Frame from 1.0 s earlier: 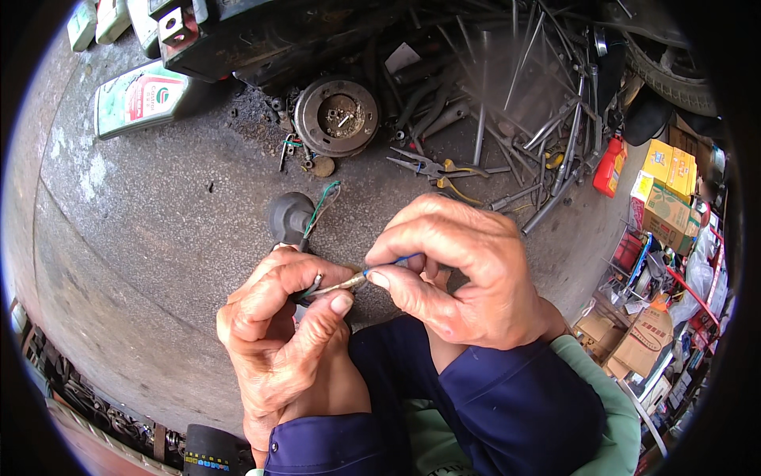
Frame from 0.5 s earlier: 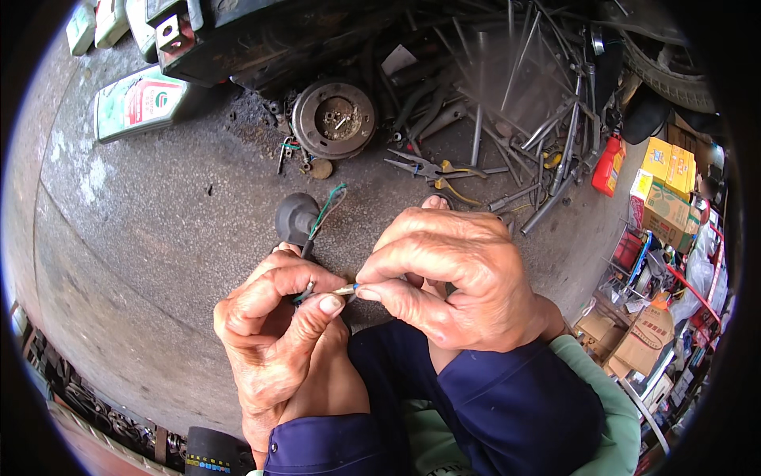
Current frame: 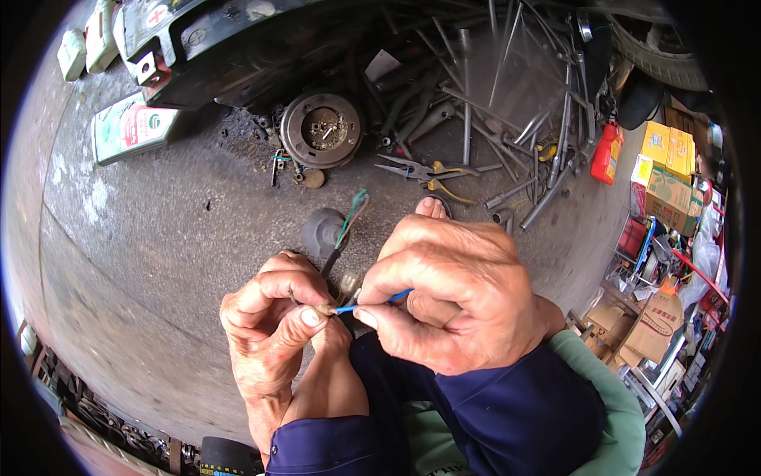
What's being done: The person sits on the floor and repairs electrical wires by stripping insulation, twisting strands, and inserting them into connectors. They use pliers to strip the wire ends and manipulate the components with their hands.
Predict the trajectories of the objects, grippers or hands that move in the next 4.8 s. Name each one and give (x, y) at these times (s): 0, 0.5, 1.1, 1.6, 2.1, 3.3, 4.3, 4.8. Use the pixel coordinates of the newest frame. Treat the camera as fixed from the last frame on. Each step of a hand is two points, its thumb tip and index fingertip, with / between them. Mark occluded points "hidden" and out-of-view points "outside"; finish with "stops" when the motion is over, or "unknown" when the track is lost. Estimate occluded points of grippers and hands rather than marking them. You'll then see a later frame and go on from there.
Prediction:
short blue wire: (378, 301) (371, 322) (353, 326) (354, 307) (376, 280) (367, 278) (349, 284) (361, 287)
wiring harness with black rubber cap and connectors: (333, 256) (364, 253) (351, 252) (324, 248) (313, 251) (325, 265) (309, 270) (303, 258)
left hand: (331, 321)/(318, 299) (317, 327)/(310, 315) (326, 325)/(316, 309) (342, 322)/(326, 298) (334, 314)/(322, 293) (338, 314)/(319, 291) (332, 304)/(314, 291) (333, 302)/(322, 291)
right hand: (370, 308)/(383, 296) (387, 314)/(401, 306) (373, 318)/(383, 312) (374, 301)/(381, 299) (354, 301)/(367, 284) (361, 284)/(365, 271) (338, 292)/(349, 280) (355, 293)/(358, 285)

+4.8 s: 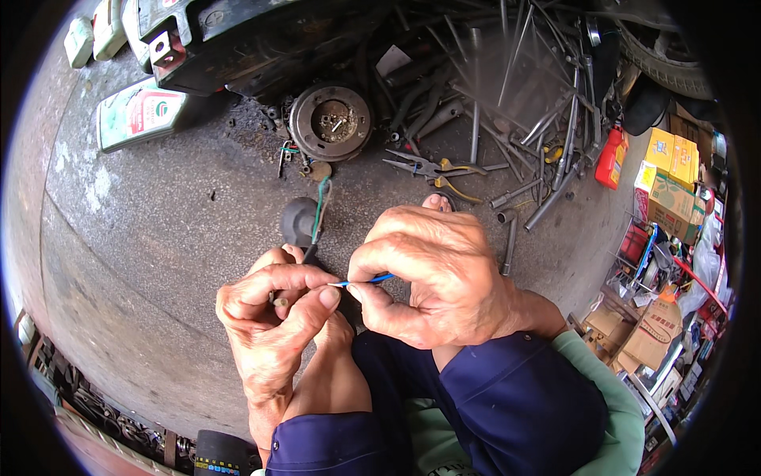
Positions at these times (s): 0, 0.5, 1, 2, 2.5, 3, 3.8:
short blue wire: (370, 281) (366, 277) (365, 265) (399, 251) (403, 260) (398, 272) (390, 263)
wiring harness with black rubber cap and connectors: (310, 250) (311, 248) (336, 256) (313, 254) (326, 253) (322, 254) (292, 248)
left hand: (340, 295)/(329, 283) (342, 288)/(325, 278) (324, 275)/(319, 267) (315, 317)/(332, 239) (335, 297)/(325, 259) (340, 300)/(330, 272) (332, 294)/(312, 259)
right hand: (364, 286)/(368, 277) (366, 276)/(367, 270) (359, 272)/(364, 262) (363, 260)/(368, 252) (363, 274)/(368, 262) (364, 287)/(370, 276) (375, 281)/(372, 265)

